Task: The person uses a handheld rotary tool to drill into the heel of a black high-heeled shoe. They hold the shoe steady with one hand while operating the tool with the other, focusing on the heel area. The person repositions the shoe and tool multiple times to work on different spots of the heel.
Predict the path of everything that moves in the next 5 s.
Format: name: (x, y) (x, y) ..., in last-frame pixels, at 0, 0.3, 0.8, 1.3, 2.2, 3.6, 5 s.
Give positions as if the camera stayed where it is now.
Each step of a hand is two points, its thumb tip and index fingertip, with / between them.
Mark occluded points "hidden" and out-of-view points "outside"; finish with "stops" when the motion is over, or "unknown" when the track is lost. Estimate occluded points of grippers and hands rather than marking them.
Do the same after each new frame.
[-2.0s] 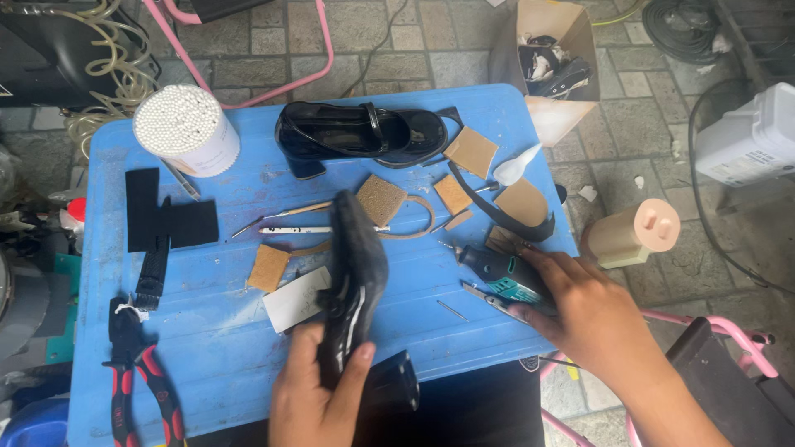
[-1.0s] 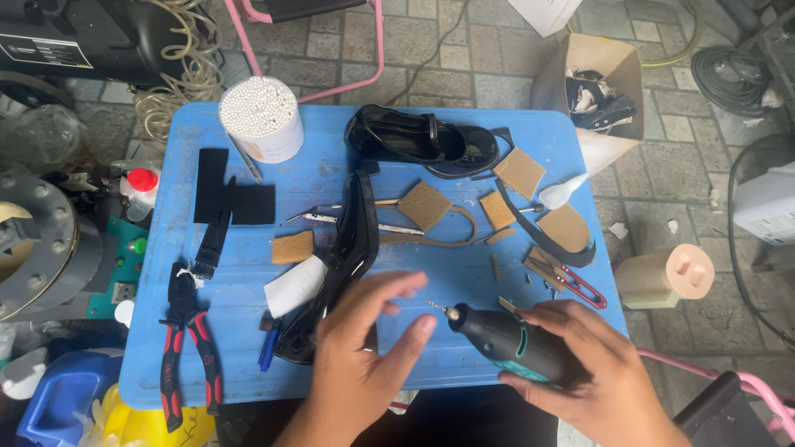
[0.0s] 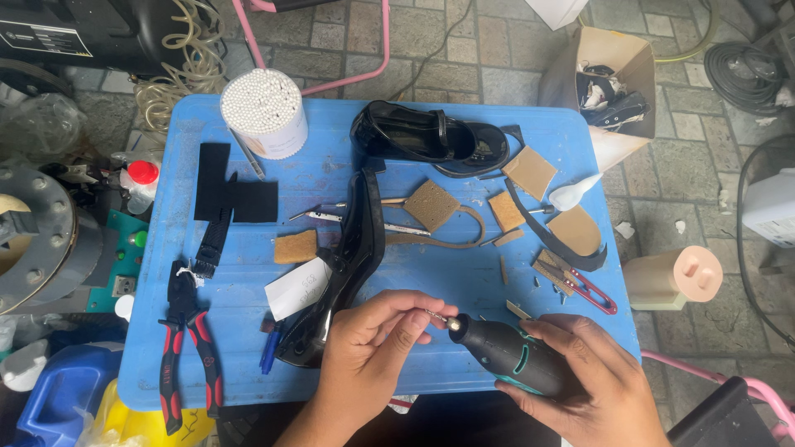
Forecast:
black patent high-heeled shoe: (349, 268) (349, 268) (349, 268) (349, 268) (349, 268) (324, 264) (312, 275)
teal and black rotary tool: (524, 358) (523, 343) (497, 275) (532, 283) (529, 329) (490, 368) (455, 370)
left hand: (423, 316)/(439, 305) (385, 295)/(398, 283) (497, 383)/(474, 318) (492, 382)/(482, 328) (527, 429)/(497, 363) (314, 369)/(314, 323) (313, 310)/(288, 280)
right hand: (507, 385)/(530, 326) (519, 393)/(508, 335) (516, 256)/(476, 242) (559, 273)/(504, 249) (522, 356)/(489, 308) (492, 371)/(453, 327) (439, 386)/(397, 339)

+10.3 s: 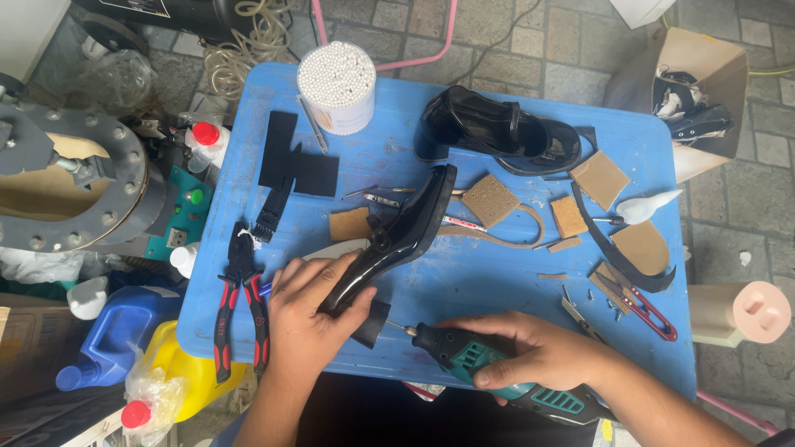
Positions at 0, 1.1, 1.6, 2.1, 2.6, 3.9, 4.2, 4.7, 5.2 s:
teal and black rotary tool: (494, 366) (494, 366) (492, 365) (494, 366) (496, 367) (503, 371) (504, 371) (502, 371) (521, 384)
left hand: (373, 292)/(356, 253) (375, 296)/(359, 252) (376, 295)/(359, 253) (374, 290)/(360, 251) (373, 291)/(361, 251) (583, 431)/(590, 378) (398, 287)/(355, 244) (392, 285)/(381, 278) (385, 282)/(375, 272)
right hand: (477, 386)/(437, 331) (477, 384)/(435, 330) (476, 384)/(434, 328) (476, 390)/(436, 330) (482, 389)/(437, 332) (483, 371)/(447, 329) (486, 382)/(440, 334) (481, 393)/(434, 325) (498, 403)/(452, 334)

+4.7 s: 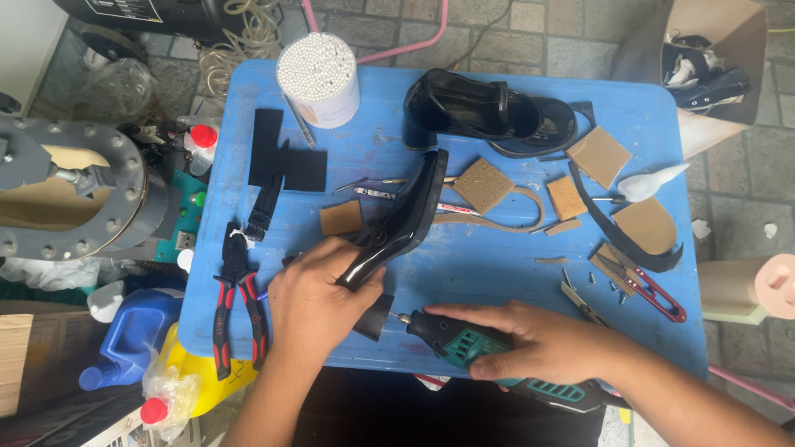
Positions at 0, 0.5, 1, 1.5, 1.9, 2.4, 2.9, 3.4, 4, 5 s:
teal and black rotary tool: (492, 354) (512, 366) (527, 351) (539, 311) (529, 312) (536, 314) (535, 312) (534, 311) (536, 312) (500, 358)
left hand: (379, 272)/(368, 265) (372, 269)/(362, 260) (371, 263)/(351, 227) (524, 407)/(507, 359) (520, 385)/(505, 354) (523, 389)/(508, 358) (521, 385)/(506, 356) (517, 389)/(498, 354) (523, 418)/(511, 355) (381, 316)/(363, 284)
right hand: (470, 375)/(424, 310) (489, 385)/(442, 319) (516, 356)/(472, 291) (567, 285)/(512, 236) (559, 293)/(507, 240) (570, 297)/(517, 241) (568, 289)/(517, 239) (568, 292)/(520, 239) (569, 289)/(526, 239) (469, 369)/(434, 310)

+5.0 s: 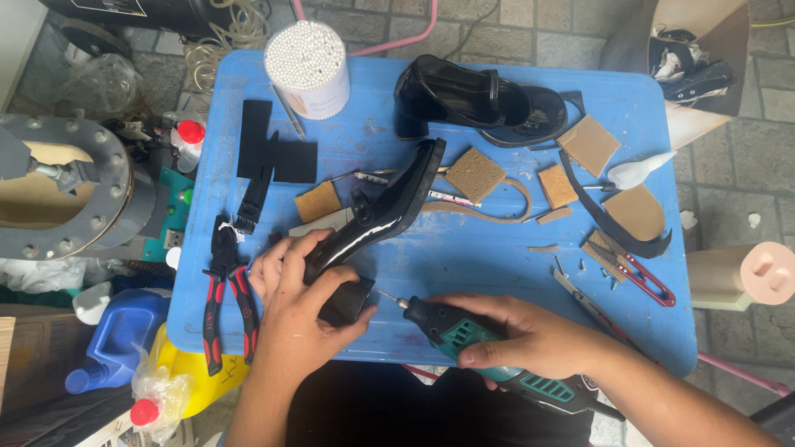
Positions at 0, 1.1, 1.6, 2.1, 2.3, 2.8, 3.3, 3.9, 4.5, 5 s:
left hand: (372, 313)/(353, 280) (370, 320)/(345, 283) (357, 304)/(350, 275) (348, 311)/(351, 278) (345, 313)/(352, 279) (351, 312)/(353, 282) stops

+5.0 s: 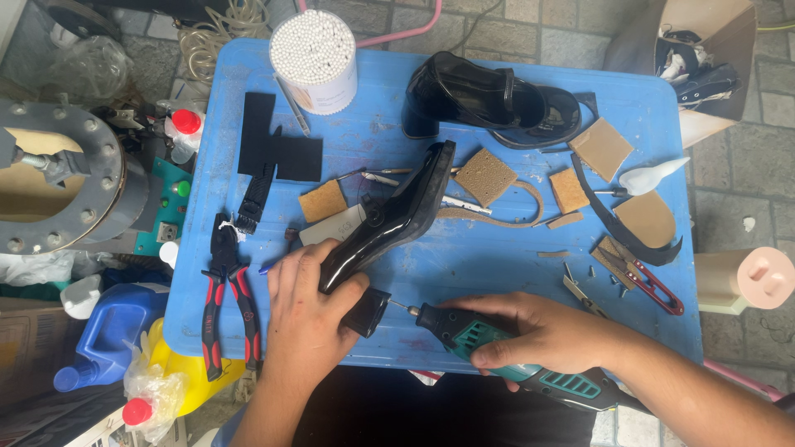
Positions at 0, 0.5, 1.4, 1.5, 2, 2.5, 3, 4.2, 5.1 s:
black patent high-heeled shoe: (383, 231) (384, 232) (384, 232) (384, 232) (387, 234) (386, 232) (381, 230) (377, 212) (378, 215)

